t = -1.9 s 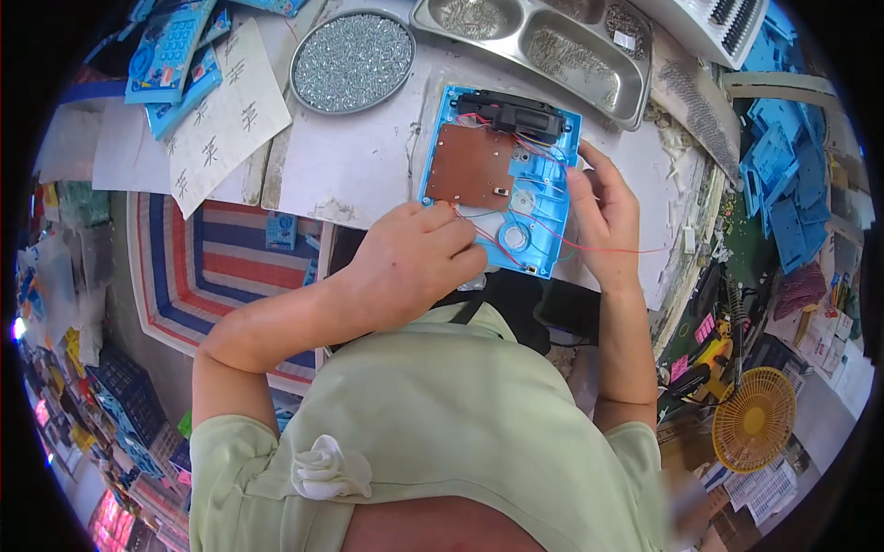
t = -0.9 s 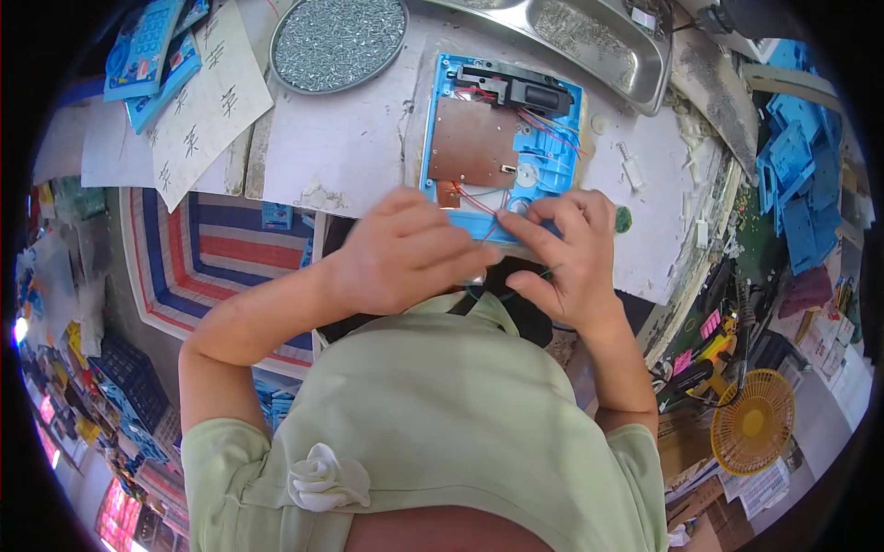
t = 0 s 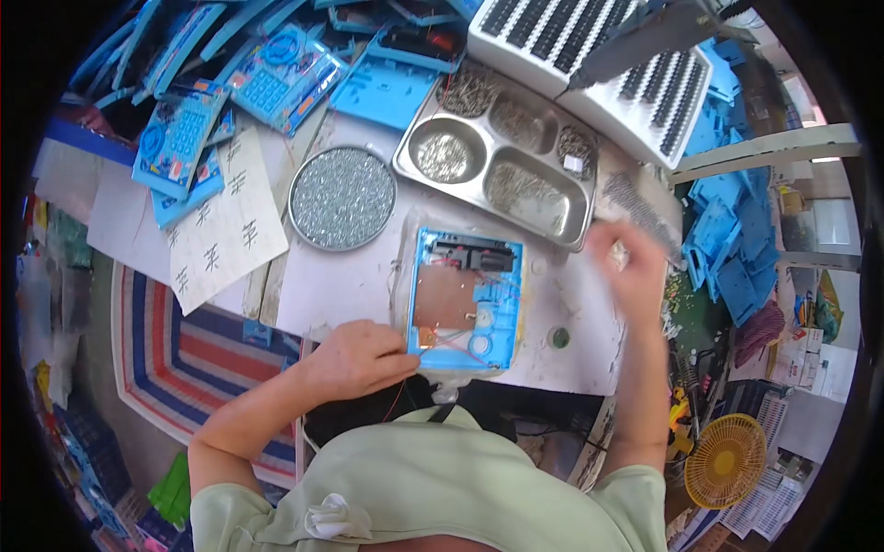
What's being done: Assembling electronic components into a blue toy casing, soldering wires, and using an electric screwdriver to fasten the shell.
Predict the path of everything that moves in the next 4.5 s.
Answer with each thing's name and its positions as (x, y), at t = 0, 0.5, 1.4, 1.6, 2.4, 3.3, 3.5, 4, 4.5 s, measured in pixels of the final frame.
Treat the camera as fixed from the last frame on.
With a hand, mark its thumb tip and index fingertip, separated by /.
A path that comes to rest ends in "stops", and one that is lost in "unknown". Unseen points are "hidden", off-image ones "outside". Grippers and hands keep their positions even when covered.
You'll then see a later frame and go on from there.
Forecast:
white plastic latch with spring: (569, 304) (569, 304) (569, 304) (569, 304) (573, 289) (575, 318) (573, 320) (565, 324) (521, 327)
long red and green wire pair: (410, 370) (412, 373) (410, 371) (410, 370) (396, 383) stops
left hand: (406, 374)/(411, 364) (405, 378)/(411, 368) (400, 371)/(412, 358) (400, 372)/(410, 359) (449, 337)/(456, 325) (492, 311)/(496, 301) (491, 310)/(495, 302) (477, 337)/(486, 328) (476, 301)/(469, 295)
right hand: (586, 242)/(588, 233) (614, 66)/(618, 60) (486, 345)/(485, 332) (485, 352)/(482, 336) (581, 307)/(587, 292) (579, 334)/(587, 317) (576, 336)/(584, 318) (574, 339)/(579, 321) (546, 342)/(545, 320)

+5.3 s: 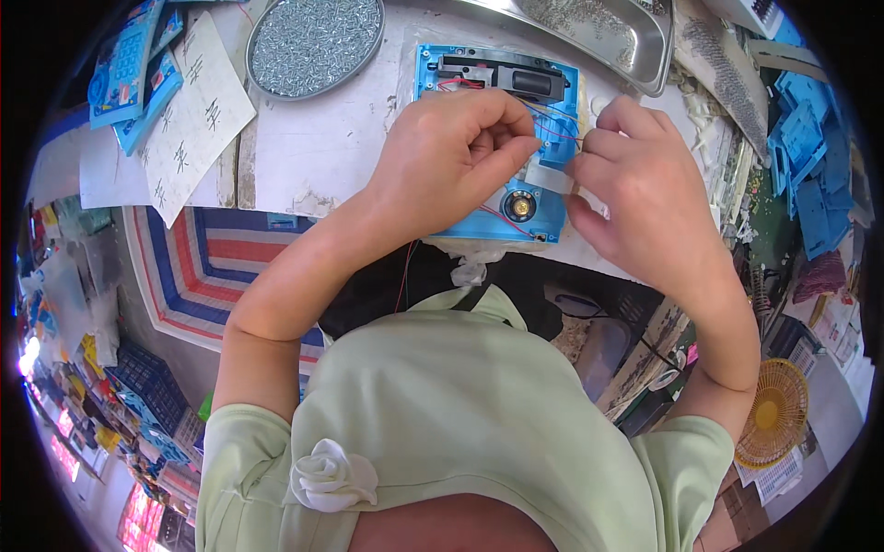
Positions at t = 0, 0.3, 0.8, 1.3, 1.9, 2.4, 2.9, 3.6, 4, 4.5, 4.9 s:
small silver motor: hidden hidden hidden hidden hidden hidden (686, 221) (689, 228) (639, 208) (643, 214) (566, 211)
left hand: (522, 146)/(518, 138) (522, 145)/(518, 137) (528, 148)/(522, 137) (525, 164)/(522, 148) (492, 185)/(522, 170) (671, 211)/(651, 185) (690, 234)/(704, 216) (677, 44)/(674, 38) (675, 125)/(669, 119) (516, 228)/(534, 215) (529, 236)/(547, 181)
right hand: (587, 199)/(587, 182) (586, 188)/(579, 163) (572, 189)/(567, 165) (563, 217)/(568, 150) (743, 209)/(745, 209) (670, 195)/(669, 187) (697, 220)/(685, 211) (689, 252)/(687, 200) (638, 229)/(645, 199) (640, 233)/(645, 192) (567, 237)/(558, 176)

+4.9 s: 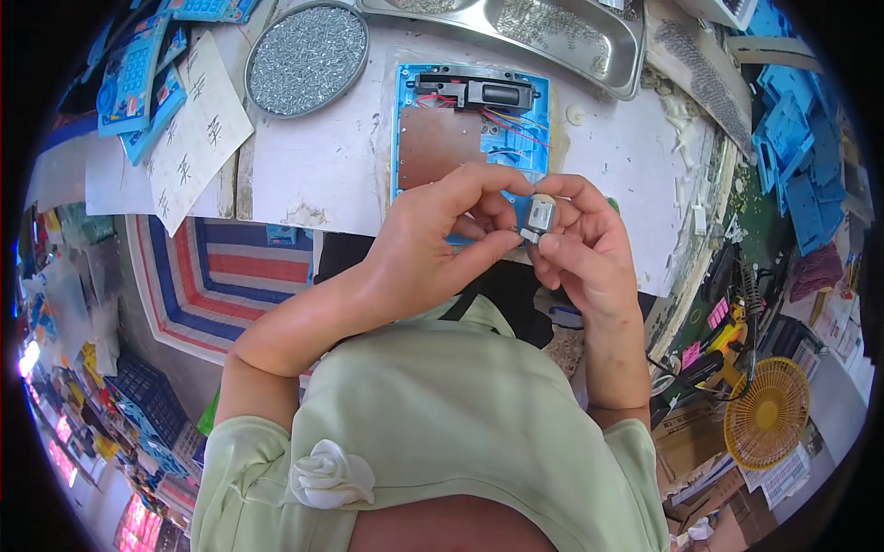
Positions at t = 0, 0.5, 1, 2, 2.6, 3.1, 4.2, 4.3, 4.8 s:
small silver motor: (540, 214) (542, 212) (530, 240) (593, 213) (591, 144) (606, 162) (601, 172) (603, 174) (537, 133)
small grey motor shaft fitting: (529, 235) (526, 230) hidden hidden (577, 137) (589, 153) (585, 163) (588, 165) (516, 130)
left hand: (505, 239)/(519, 185) (509, 236)/(521, 188) (488, 233)/(493, 219) (480, 136)/(500, 102) (492, 136)/(497, 124) (501, 137)/(504, 126) (474, 139)/(474, 137) (470, 143)/(474, 137) (454, 167)/(476, 132)
right hand: (541, 238)/(532, 182) (532, 234)/(544, 178) (521, 250)/(537, 215) (589, 230)/(607, 200) (590, 167)/(596, 138) (601, 186)/(614, 156) (600, 194)/(610, 165) (603, 195)/(613, 165) (550, 149)/(553, 122)

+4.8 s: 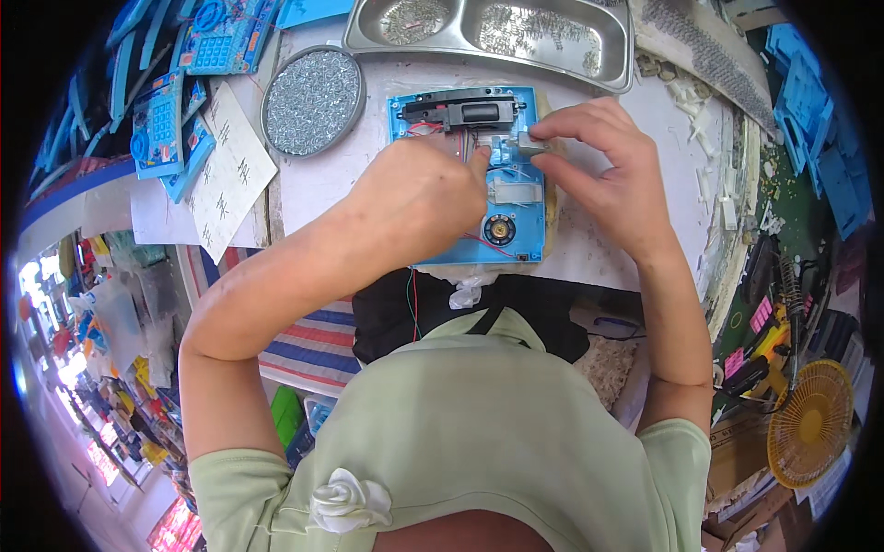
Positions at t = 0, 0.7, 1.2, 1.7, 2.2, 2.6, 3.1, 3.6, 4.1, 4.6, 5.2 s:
small silver motor: (530, 145) (534, 149) (559, 146) (537, 172) (526, 150) (520, 151) hidden hidden hidden (519, 152) (521, 150)
small grey motor shaft fitting: (508, 145) (514, 149) (542, 143) (519, 170) (508, 155) (507, 154) hidden hidden hidden hidden hidden
left hand: (460, 188)/(478, 151) (474, 180)/(479, 164) (468, 186)/(481, 163) (459, 204)/(469, 191) (464, 199)/(474, 186) (461, 202)/(471, 183) (427, 172)/(438, 143) (445, 181)/(451, 159) (483, 148)/(499, 117) (490, 145)/(493, 145) (503, 172)/(501, 163)
right hand: (547, 158)/(543, 130) (549, 166)/(541, 132) (570, 164)/(565, 132) (551, 183)/(545, 154) (542, 167)/(532, 140) (541, 170)/(530, 148) (507, 159)/(498, 148) (507, 174)/(501, 165) (514, 150)/(524, 139) (531, 164)/(539, 155) (802, 353)/(800, 333)

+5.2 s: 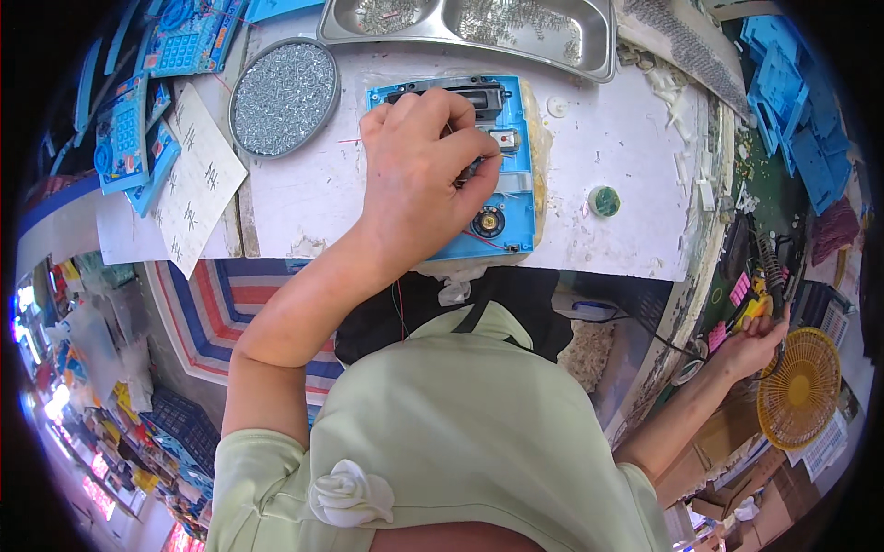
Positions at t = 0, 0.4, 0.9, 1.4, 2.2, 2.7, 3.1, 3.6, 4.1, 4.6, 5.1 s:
black soldering iron: (778, 304) (774, 362) (607, 228) (593, 216) (592, 219) (604, 216) (608, 202) (601, 201) (590, 199) (602, 200) (606, 201)
left hand: (487, 163)/(487, 153) (485, 156)/(484, 146) (485, 159)/(487, 148) (485, 159)/(488, 150) (485, 161)/(488, 153) (481, 158)/(488, 146) (483, 149)/(495, 138) (487, 147)/(497, 134) (487, 146)/(494, 136) (485, 146)/(493, 136) (479, 140)/(480, 125)
right hand: (784, 321)/(781, 303) (773, 398)/(778, 377) (591, 258)/(608, 234) (578, 249)/(593, 226) (582, 250)/(595, 226) (592, 244)/(606, 222) (595, 232)/(611, 208) (586, 232)/(604, 208) (576, 232)/(591, 207) (591, 230)/(607, 205) (598, 231)/(614, 204)

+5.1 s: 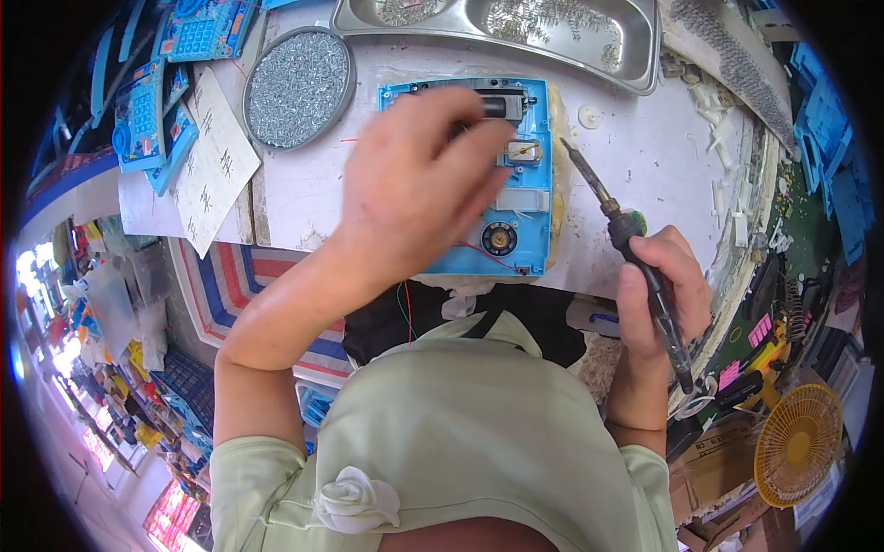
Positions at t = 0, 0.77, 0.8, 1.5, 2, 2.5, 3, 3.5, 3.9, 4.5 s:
black soldering iron: (627, 240) (655, 253) (656, 254) (571, 85) (526, 39) (609, 130) (583, 225) (568, 216) (564, 220) (582, 212)
left hand: (498, 149)/(499, 134) (414, 155)/(446, 135) (400, 142)/(435, 120) (472, 120)/(469, 104) (470, 125)/(476, 120) (470, 134)/(449, 133) (461, 131)/(451, 132) (457, 129)/(450, 129) (460, 132)/(452, 132) (463, 133)/(450, 134)
right hand: (617, 263)/(638, 237) (640, 273)/(663, 246) (642, 274)/(665, 248) (525, 159)/(570, 77) (490, 106)/(520, 23) (569, 171)/(611, 120) (568, 246)/(596, 212) (554, 234)/(578, 206) (551, 236)/(567, 211) (574, 228)/(590, 194)

